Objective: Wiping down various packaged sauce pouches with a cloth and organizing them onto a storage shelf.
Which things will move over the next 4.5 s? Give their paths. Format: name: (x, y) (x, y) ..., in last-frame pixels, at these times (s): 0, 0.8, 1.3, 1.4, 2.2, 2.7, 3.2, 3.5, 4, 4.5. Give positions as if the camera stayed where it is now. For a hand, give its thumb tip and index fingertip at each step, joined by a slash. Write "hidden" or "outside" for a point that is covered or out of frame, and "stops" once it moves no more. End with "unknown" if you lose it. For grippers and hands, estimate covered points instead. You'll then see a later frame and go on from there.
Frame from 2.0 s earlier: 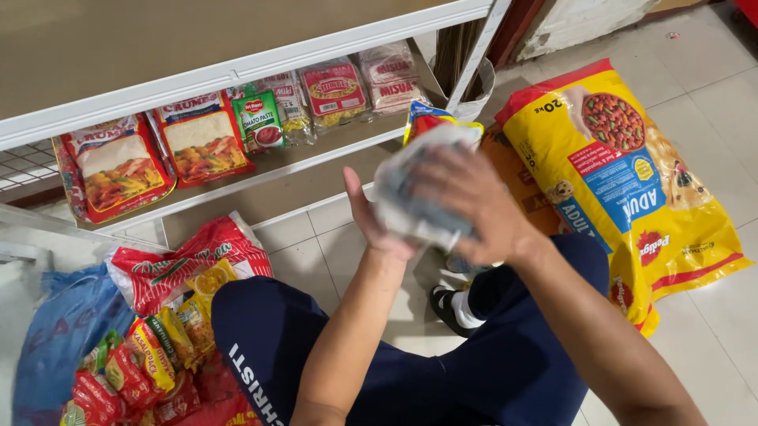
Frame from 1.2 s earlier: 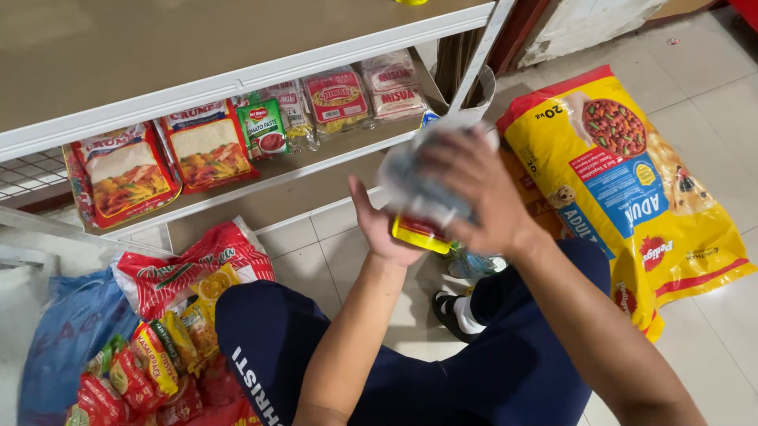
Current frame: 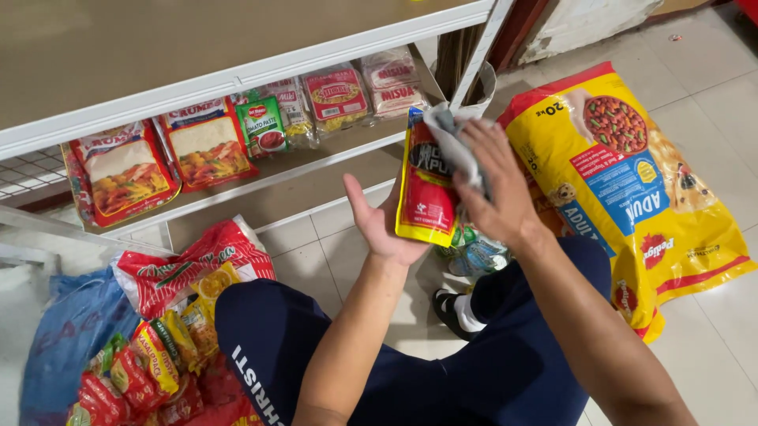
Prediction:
yellow and red Datu Puti sauce pouch: (432, 178) (432, 188) (426, 190) (416, 181) (431, 173) (440, 183) (433, 175) (440, 179) (422, 179) (434, 186)
grey and white cloth: (459, 149) (439, 150) (439, 147) (414, 174) (457, 191) (492, 182) (517, 155) (496, 168) (440, 203) (429, 186)
left hand: (342, 177)/(428, 148) (348, 179)/(426, 154) (343, 181)/(422, 157) (338, 179)/(411, 155) (432, 183)/(425, 147) (449, 199)/(423, 166) (441, 202)/(432, 162) (447, 207)/(437, 161) (342, 178)/(419, 168) (348, 176)/(426, 170)
right hand: (457, 181)/(456, 132) (435, 199)/(425, 144) (437, 195)/(427, 140) (416, 224)/(397, 166) (469, 184)/(440, 169) (514, 162)/(470, 147) (551, 155)/(517, 133) (497, 176)/(494, 139) (454, 208)/(433, 182) (438, 231)/(425, 202)

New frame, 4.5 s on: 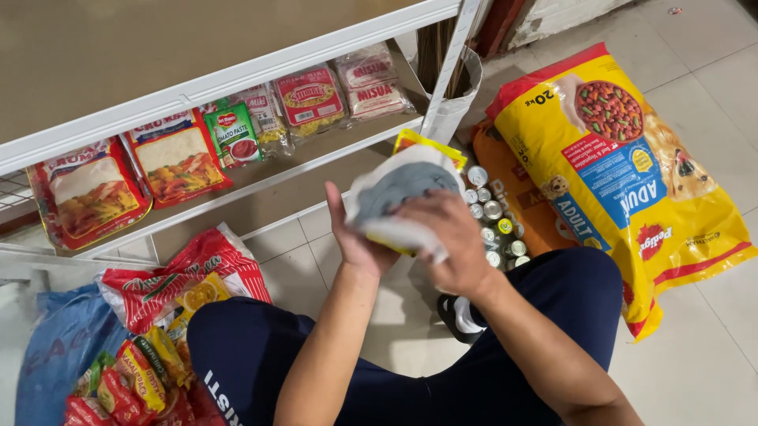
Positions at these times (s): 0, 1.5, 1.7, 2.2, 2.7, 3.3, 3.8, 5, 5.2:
grey and white cloth: (403, 199) (435, 179) (392, 207) (410, 187) (389, 225) (402, 196) (394, 211) (391, 246) (413, 198)
right hand: (414, 247)/(400, 215) (457, 209)/(445, 174) (408, 253)/(394, 206) (410, 228)/(412, 175) (410, 276)/(380, 223) (421, 243)/(395, 185) (407, 257)/(387, 204) (412, 290)/(381, 245) (423, 243)/(408, 193)

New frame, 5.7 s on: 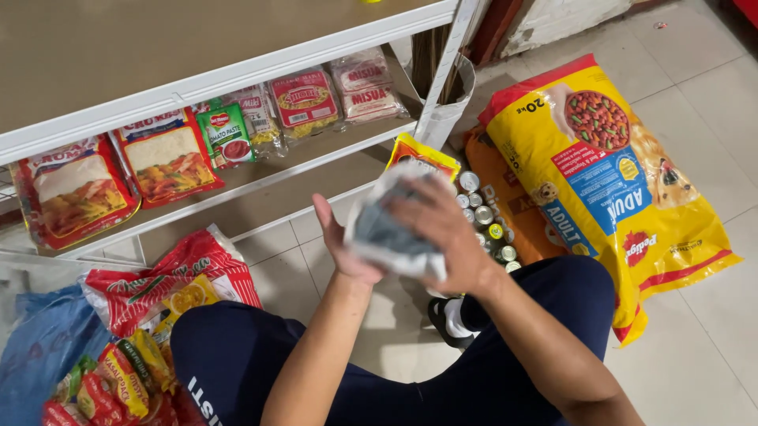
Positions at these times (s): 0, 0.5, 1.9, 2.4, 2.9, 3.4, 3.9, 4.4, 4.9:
yellow and red Datu Puti sauce pouch: (409, 195) (407, 202) (410, 210) (405, 208) (392, 194) (393, 190) (400, 207) (399, 200) (397, 195)
grey and white cloth: (398, 224) (390, 264) (417, 181) (408, 188) (387, 240) (380, 252) (402, 198) (409, 197) (393, 239)
left hand: (315, 201)/(400, 187) (316, 199)/(408, 194) (318, 200)/(402, 182) (315, 200)/(401, 180) (298, 200)/(389, 180) (300, 199)/(393, 189) (308, 201)/(398, 183) (303, 202)/(390, 178) (300, 200)/(394, 177)
right hand: (404, 266)/(390, 207) (414, 306)/(375, 267) (414, 216)/(416, 165) (409, 221)/(405, 174) (404, 280)/(377, 231) (402, 289)/(367, 254) (411, 245)/(397, 188) (413, 241)/(404, 181) (403, 280)/(381, 226)

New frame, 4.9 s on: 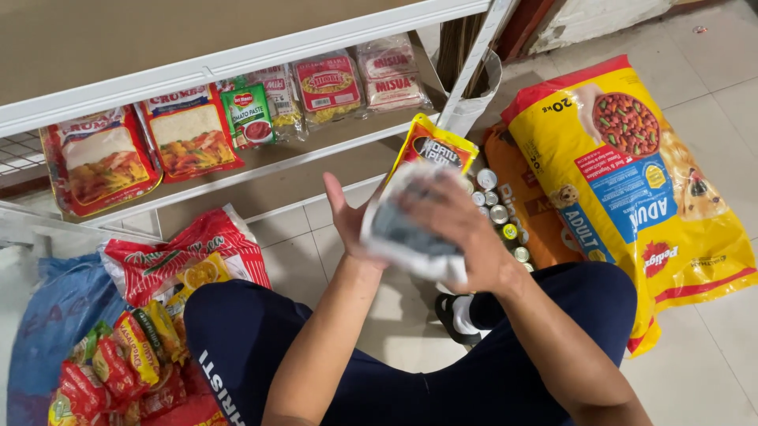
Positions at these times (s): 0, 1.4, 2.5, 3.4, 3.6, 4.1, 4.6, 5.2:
grey and white cloth: (415, 222) (434, 194) (439, 193) (436, 189) (400, 238) (435, 187) (428, 188) (395, 249)
left hand: (322, 177)/(418, 162) (325, 179)/(418, 167) (327, 178)/(423, 165) (323, 182)/(416, 166) (322, 180)/(416, 171) (322, 179)/(418, 164) (322, 182)/(411, 164) (319, 183)/(411, 175)
right hand: (421, 265)/(403, 208) (435, 238)/(423, 186) (443, 237)/(434, 186) (425, 227)/(428, 173) (415, 286)/(386, 237) (430, 226)/(432, 174) (425, 228)/(421, 173) (414, 292)/(382, 245)

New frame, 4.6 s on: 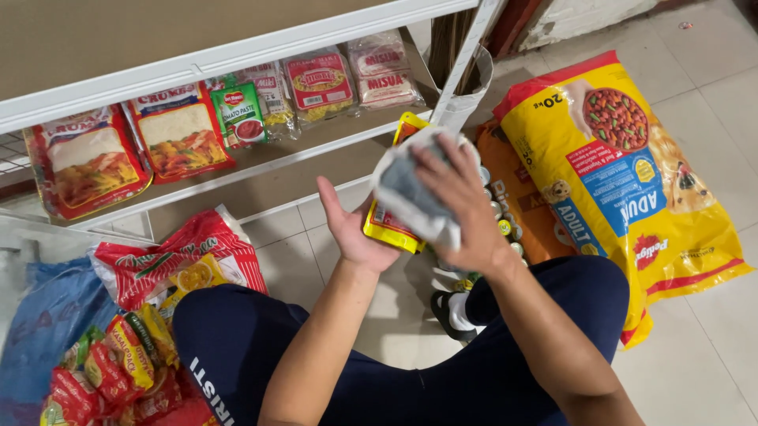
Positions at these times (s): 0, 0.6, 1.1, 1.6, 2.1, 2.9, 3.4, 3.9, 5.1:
yellow and red Datu Puti sauce pouch: (410, 185) (411, 178) (414, 190) (406, 182) (406, 181) (407, 182) (411, 182) (416, 186) (423, 191)
grey and white cloth: (424, 186) (392, 246) (433, 184) (417, 201) (391, 251) (399, 233) (417, 200) (405, 218) (437, 180)
right hand: (422, 225)/(417, 171) (412, 289)/(379, 243) (435, 231)/(429, 162) (423, 244)/(413, 189) (407, 295)/(376, 254) (414, 269)/(392, 233) (419, 243)/(409, 197) (412, 260)/(398, 217) (426, 204)/(430, 163)

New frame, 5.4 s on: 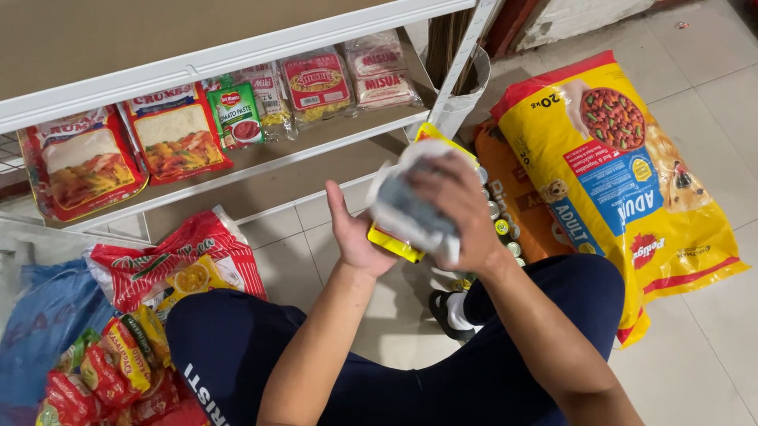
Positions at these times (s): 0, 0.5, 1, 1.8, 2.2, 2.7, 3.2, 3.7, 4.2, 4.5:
grey and white cloth: (419, 201) (413, 212) (388, 259) (389, 249) (399, 241) (413, 216) (420, 202) (396, 232) (391, 242) (428, 195)
left hand: (326, 186)/(416, 178) (321, 184)/(409, 174) (321, 181)/(415, 174) (324, 180)/(416, 177) (323, 181)/(411, 160) (327, 182)/(413, 153) (325, 181)/(411, 153) (319, 182)/(410, 161) (324, 189)/(409, 176) (318, 188)/(411, 177)
right hand: (418, 241)/(410, 189) (415, 254)/(406, 204) (405, 296)/(378, 255) (408, 293)/(375, 246) (417, 285)/(385, 238) (416, 257)/(402, 205) (413, 241)/(409, 188) (407, 276)/(382, 228) (399, 293)/(376, 236) (415, 227)/(422, 177)

